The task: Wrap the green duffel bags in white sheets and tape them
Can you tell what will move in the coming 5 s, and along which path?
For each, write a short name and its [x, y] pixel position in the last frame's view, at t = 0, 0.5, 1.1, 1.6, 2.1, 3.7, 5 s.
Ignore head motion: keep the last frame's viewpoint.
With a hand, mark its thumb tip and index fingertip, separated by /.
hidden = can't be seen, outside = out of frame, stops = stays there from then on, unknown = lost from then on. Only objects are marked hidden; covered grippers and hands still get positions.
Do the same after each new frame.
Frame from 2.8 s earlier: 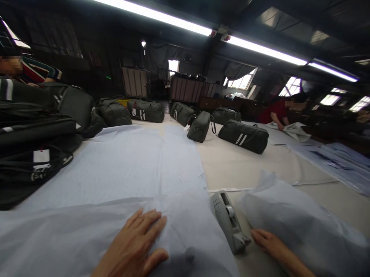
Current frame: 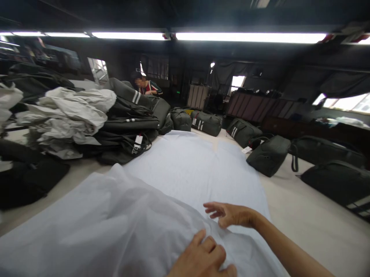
duffel bag wrapped in white sheet: [127, 231] outside [17, 245] [77, 214] [112, 219] hidden [140, 234]
left hand: [235, 272]/[232, 265] [110, 216]/[115, 181] [20, 177]/[55, 179] unknown
right hand: [220, 233]/[206, 210] [176, 203]/[182, 181] [109, 192]/[128, 197] [112, 180]/[121, 187] [129, 182]/[133, 189] outside [175, 232]/[188, 231]

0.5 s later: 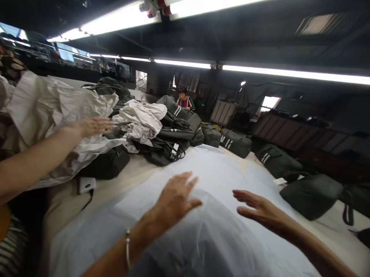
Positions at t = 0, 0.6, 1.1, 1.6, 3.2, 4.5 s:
duffel bag wrapped in white sheet: [191, 242] [155, 201] [162, 194] [178, 205] hidden [207, 221]
left hand: [201, 201]/[197, 179] [145, 162]/[152, 167] unknown
right hand: [239, 207]/[233, 192] [190, 185]/[197, 192] [183, 177]/[187, 184] [186, 182]/[188, 187] outside [248, 225]/[255, 227]

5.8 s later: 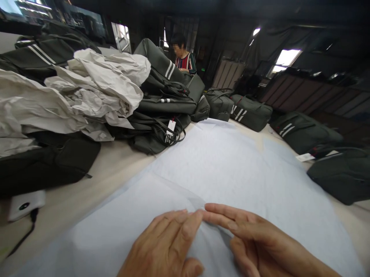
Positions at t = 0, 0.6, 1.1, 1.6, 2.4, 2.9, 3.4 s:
duffel bag wrapped in white sheet: [202, 250] [215, 251] [202, 258] [197, 273] [196, 271] [208, 261] [211, 250]
piece of clear tape: [205, 214] [210, 206] [229, 223] [200, 233] [195, 232] [230, 237] [205, 233]
left hand: [194, 250]/[204, 219] [209, 257]/[205, 220] [196, 226]/[203, 207] [192, 228]/[198, 233] [185, 230]/[195, 243] [181, 233]/[199, 227] [177, 233]/[198, 222]
right hand: [229, 219]/[208, 212] [225, 212]/[213, 199] [235, 219]/[226, 217] [215, 239]/[204, 233] [207, 241]/[197, 231] [226, 247]/[234, 248] [208, 253]/[207, 223]

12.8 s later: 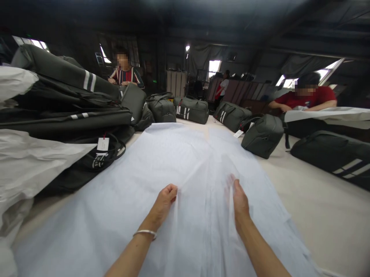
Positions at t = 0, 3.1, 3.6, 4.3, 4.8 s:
white wrapping sheet: [162, 200] [178, 210] [176, 199] [176, 199] [171, 195]
right hand: [235, 179]/[229, 176] [204, 259]/[200, 259] unknown

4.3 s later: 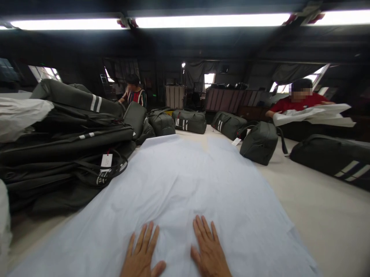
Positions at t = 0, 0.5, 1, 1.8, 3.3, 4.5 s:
white wrapping sheet: [173, 208] [171, 208] [171, 210] [169, 211] [167, 212] [170, 207]
left hand: [157, 257]/[159, 230] [187, 223]/[182, 213] [180, 211]/[181, 212] [184, 211]/[184, 213] [181, 209]/[177, 213] [170, 197]/[169, 204]
right hand: [196, 243]/[192, 220] [188, 250]/[177, 230] [199, 231]/[199, 232] [202, 217]/[203, 215] [206, 208]/[206, 210] [202, 220]/[201, 211]

